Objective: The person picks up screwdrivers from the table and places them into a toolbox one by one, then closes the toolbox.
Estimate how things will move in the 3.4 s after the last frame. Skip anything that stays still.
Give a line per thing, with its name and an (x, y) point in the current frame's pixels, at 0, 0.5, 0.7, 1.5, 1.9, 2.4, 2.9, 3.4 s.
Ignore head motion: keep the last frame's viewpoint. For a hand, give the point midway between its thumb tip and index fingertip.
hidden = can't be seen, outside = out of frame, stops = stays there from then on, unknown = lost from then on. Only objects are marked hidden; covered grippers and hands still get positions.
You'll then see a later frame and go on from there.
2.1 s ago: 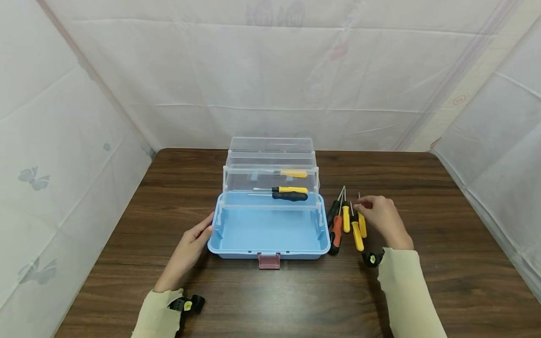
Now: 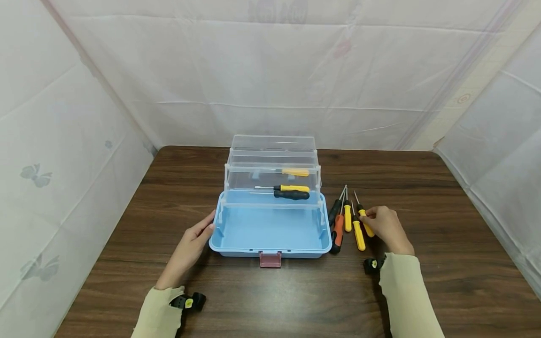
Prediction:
yellow and black screwdriver: (363, 213) (363, 212) (364, 211) (363, 193) (359, 183) (345, 164) (320, 157) (294, 167)
right hand: (358, 218) (358, 217) (358, 216) (360, 198) (355, 187) (343, 169) (319, 162) (294, 170)

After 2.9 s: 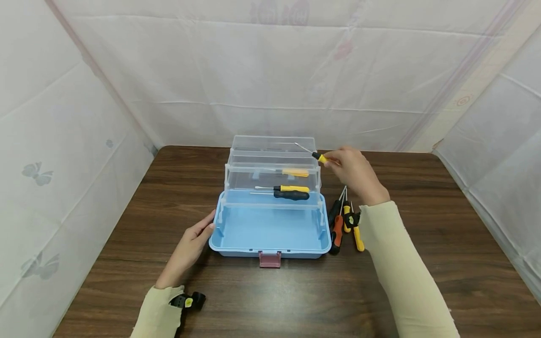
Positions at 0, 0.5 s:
yellow and black screwdriver: (320, 158) (294, 167)
right hand: (319, 163) (294, 170)

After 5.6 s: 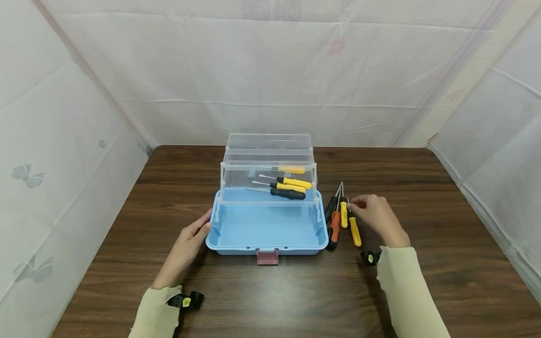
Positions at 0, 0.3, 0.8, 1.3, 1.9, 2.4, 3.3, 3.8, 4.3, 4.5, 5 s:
yellow and black flathead screwdriver: (353, 223) (353, 223) (353, 223) (353, 223) (353, 223) (354, 222) (356, 212) (351, 199) (345, 183) (341, 176) (328, 163)
right hand: (344, 206) (346, 211) (347, 217) (348, 222) (348, 227) (349, 229) (351, 216) (347, 202) (340, 186) (336, 179) (323, 167)

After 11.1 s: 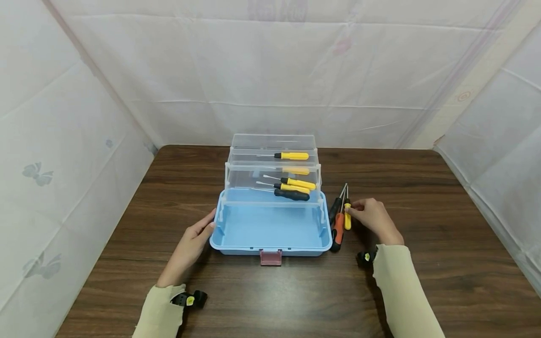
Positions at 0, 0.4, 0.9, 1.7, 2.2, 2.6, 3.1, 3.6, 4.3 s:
yellow and black screwdriver: (347, 207) (347, 207) (348, 207) (351, 208) (351, 208) (352, 208) (355, 205) (356, 192) (351, 171)
right hand: (343, 208) (343, 210) (342, 212) (345, 215) (347, 215) (348, 214) (351, 210) (353, 199) (347, 176)

